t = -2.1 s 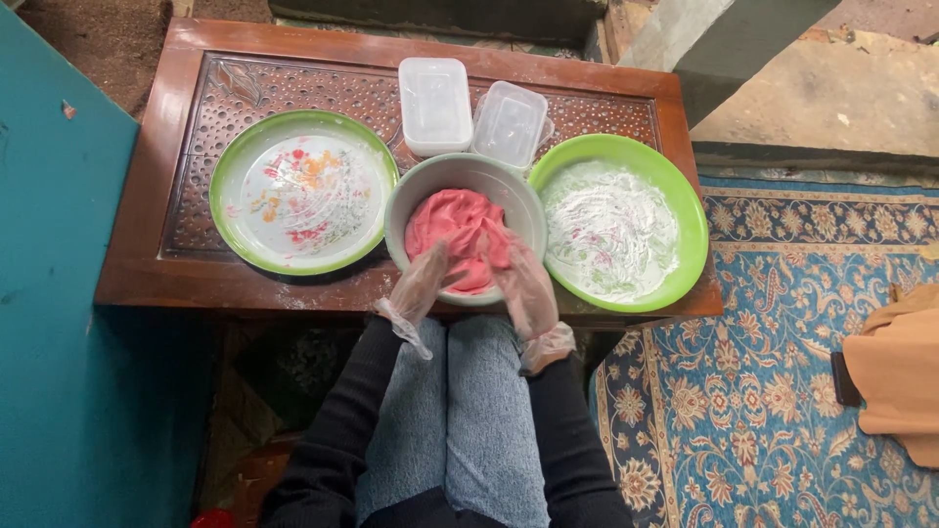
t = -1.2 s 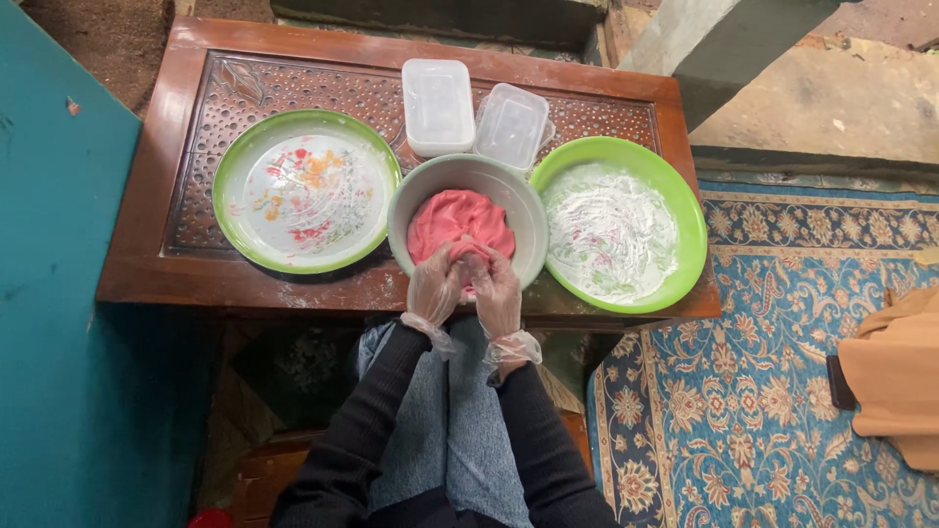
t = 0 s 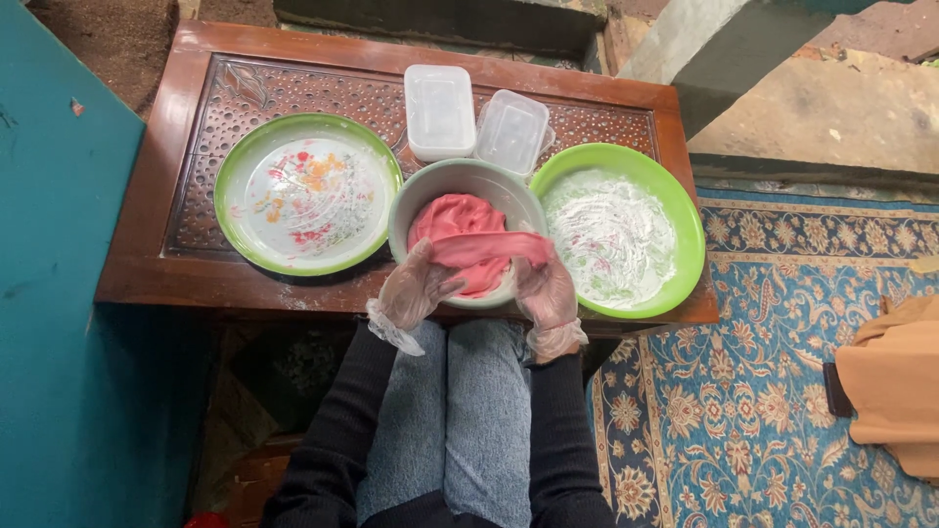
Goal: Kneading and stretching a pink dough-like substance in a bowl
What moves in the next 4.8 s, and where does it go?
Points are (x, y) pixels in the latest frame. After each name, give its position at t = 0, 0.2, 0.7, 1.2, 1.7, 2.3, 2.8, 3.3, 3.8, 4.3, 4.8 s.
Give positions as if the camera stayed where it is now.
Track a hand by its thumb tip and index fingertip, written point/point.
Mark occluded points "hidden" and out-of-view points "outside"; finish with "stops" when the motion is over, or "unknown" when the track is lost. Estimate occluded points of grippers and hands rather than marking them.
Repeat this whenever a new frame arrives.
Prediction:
handful of pink dough: (490, 249) (494, 244) (472, 244) (475, 253) (481, 256) (467, 260) (464, 265) (469, 262) (464, 258) (458, 257) (445, 280)
left hand: (427, 236)/(452, 247) (441, 247)/(475, 240) (424, 241)/(461, 230) (465, 258)/(454, 236) (440, 235)/(439, 263) (448, 253)/(454, 245) (458, 254)/(453, 263) (478, 268)/(476, 226) (471, 264)/(473, 246) (417, 244)/(466, 223) (415, 256)/(412, 262)
right hand: (551, 244)/(537, 241) (537, 248)/(527, 232) (500, 259)/(514, 231) (495, 251)/(496, 244) (536, 251)/(525, 252) (438, 279)/(467, 236) (464, 284)/(462, 248) (474, 283)/(468, 277) (470, 262)/(472, 220) (472, 274)/(460, 231) (470, 304)/(465, 291)

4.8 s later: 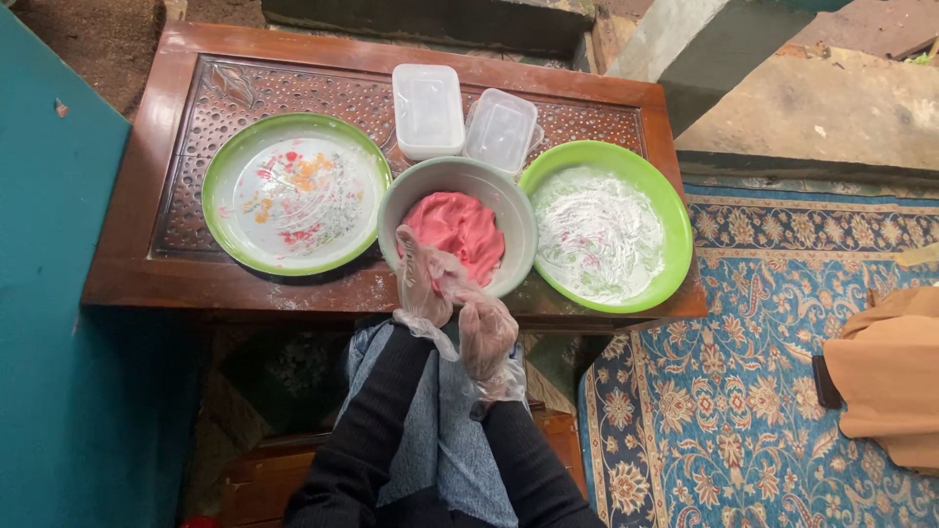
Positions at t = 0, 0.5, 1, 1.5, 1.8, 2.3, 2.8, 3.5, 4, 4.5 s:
handful of pink dough: (439, 282) (421, 278) (462, 264) (439, 288) (476, 285) (476, 293) (474, 295) (468, 305) (501, 315) (500, 317)
left hand: (408, 258)/(405, 264) (368, 227)/(397, 263) (393, 237)/(456, 231) (430, 233)/(478, 216) (453, 254)/(472, 232) (474, 281)/(482, 254) (440, 279)/(468, 241) (450, 266)/(458, 226) (482, 289)/(470, 231) (482, 275)/(504, 244)
right hand: (464, 305)/(458, 293) (499, 302)/(485, 283) (498, 264)/(476, 219) (431, 290)/(423, 249) (467, 250)/(465, 210) (486, 289)/(464, 218) (494, 310)/(476, 222) (528, 318)/(489, 239) (570, 331)/(534, 240) (581, 341)/(561, 238)

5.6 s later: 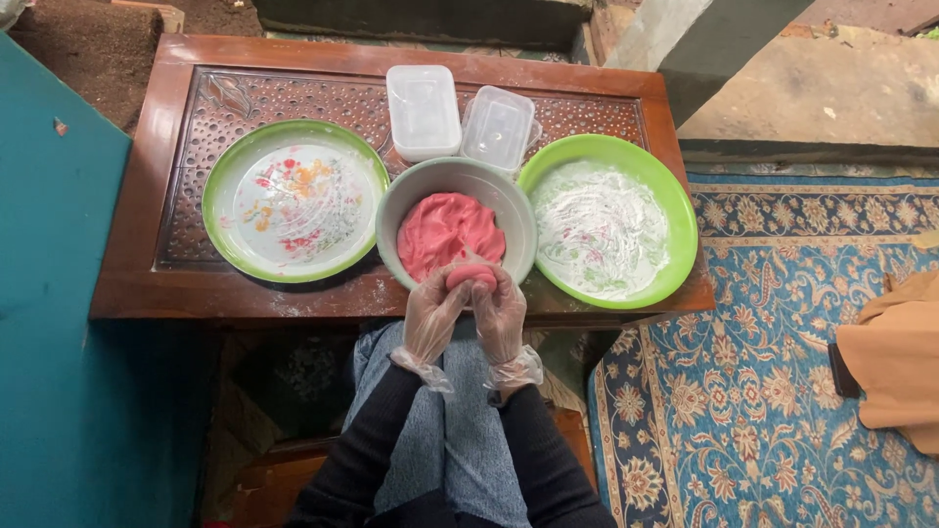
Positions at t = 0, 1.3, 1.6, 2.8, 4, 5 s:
handful of pink dough: (471, 277) (456, 277) (447, 279) (449, 283) (293, 249) (270, 246)
small scrap of pink dough: hidden hidden hidden hidden (350, 223) (353, 251)
left hand: (476, 281)/(478, 274) (420, 258)/(424, 267) (435, 281)/(438, 267) (474, 287)/(460, 274) (278, 264)/(285, 242) (264, 255)/(269, 235)
right hand: (482, 270)/(491, 250) (519, 302)/(491, 233) (445, 309)/(451, 259) (462, 284)/(464, 280) (348, 233)/(354, 218) (334, 198)/(350, 205)

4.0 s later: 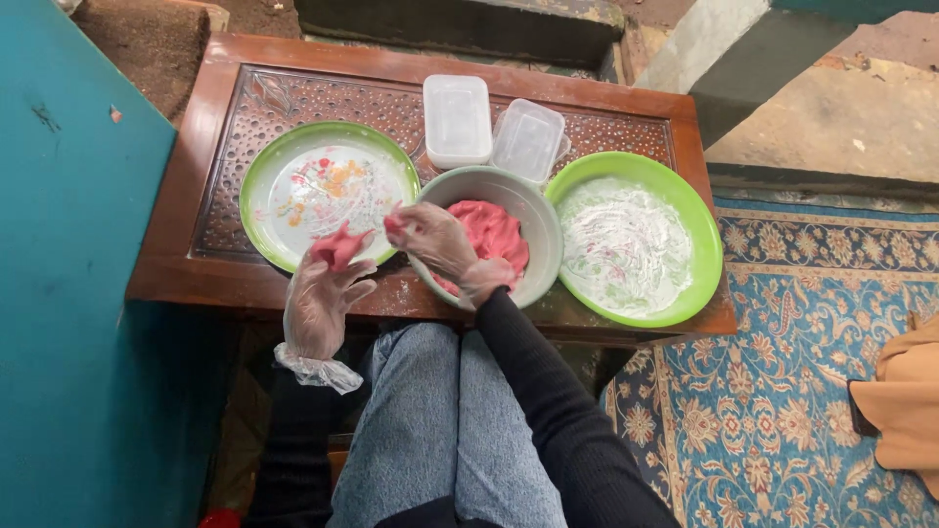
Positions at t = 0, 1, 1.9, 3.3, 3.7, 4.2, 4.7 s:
handful of pink dough: (339, 246) (314, 242) (496, 292) (519, 252) (507, 239) (504, 234) (511, 225)
small scrap of pink dough: (393, 224) (387, 249) stops
left hand: (324, 260)/(331, 239) (308, 251)/(313, 231) (488, 297)/(491, 287) (499, 247)/(498, 242) (500, 238)/(501, 233) (479, 224)/(485, 225) (476, 227)/(476, 224)
right hand: (390, 234)/(396, 219) (374, 198)/(387, 206) (502, 289)/(506, 274) (542, 228)/(535, 235) (517, 226)/(522, 221) (545, 228)/(545, 225) (564, 223)/(566, 221)

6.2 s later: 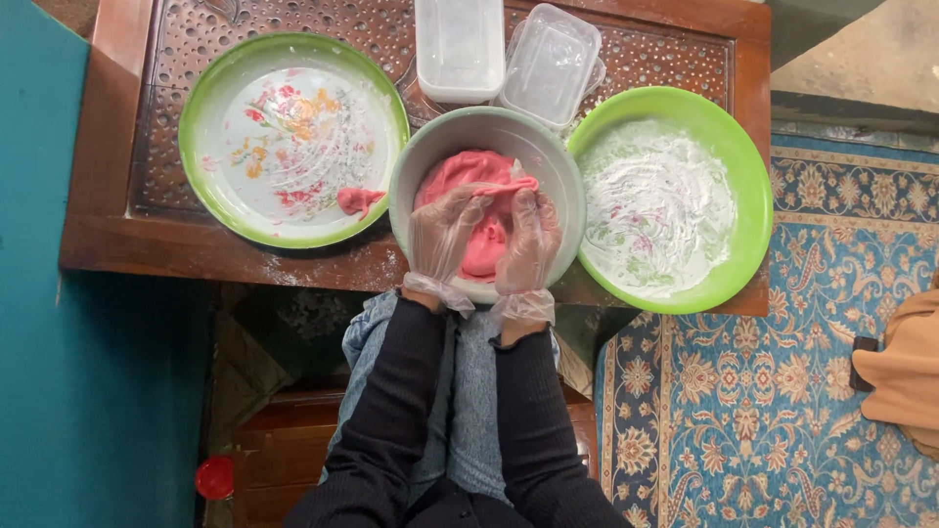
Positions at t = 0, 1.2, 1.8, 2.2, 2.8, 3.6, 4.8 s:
handful of pink dough: (499, 192) (517, 182) (486, 191) (486, 197) (489, 202) (498, 186) (489, 223)
left hand: (482, 200)/(484, 191) (490, 200)/(481, 173) (477, 188)/(471, 166) (486, 200)/(479, 180) (450, 180)/(454, 188) (498, 208)/(511, 166) (453, 195)/(481, 174)
right hand: (520, 191)/(522, 188) (551, 188)/(553, 146) (503, 193)/(521, 163) (509, 195)/(511, 189) (551, 194)/(536, 196) (479, 227)/(497, 168) (468, 190)/(480, 137)

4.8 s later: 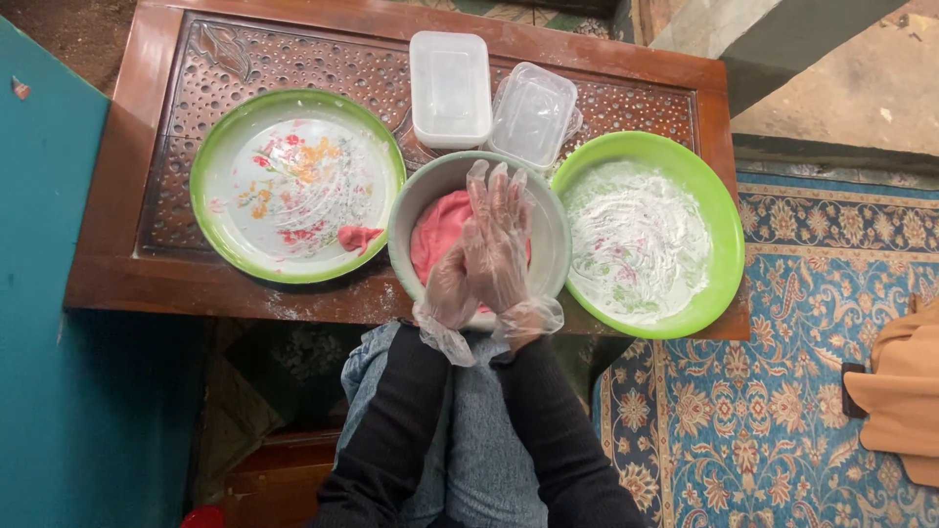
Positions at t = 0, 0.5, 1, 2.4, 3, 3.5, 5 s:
handful of pink dough: (478, 257) hidden hidden (493, 270) hidden hidden hidden
left hand: (445, 232)/(471, 213) (403, 290)/(416, 214) (418, 320)/(456, 240) (478, 240)/(489, 244) (439, 233)/(488, 198) (400, 244)/(467, 196) (469, 248)/(479, 222)
right hand: (458, 227)/(468, 179) (436, 281)/(455, 224) (429, 329)/(475, 255) (477, 267)/(466, 217) (453, 313)/(438, 250) (461, 332)/(439, 247) (426, 332)/(411, 276)

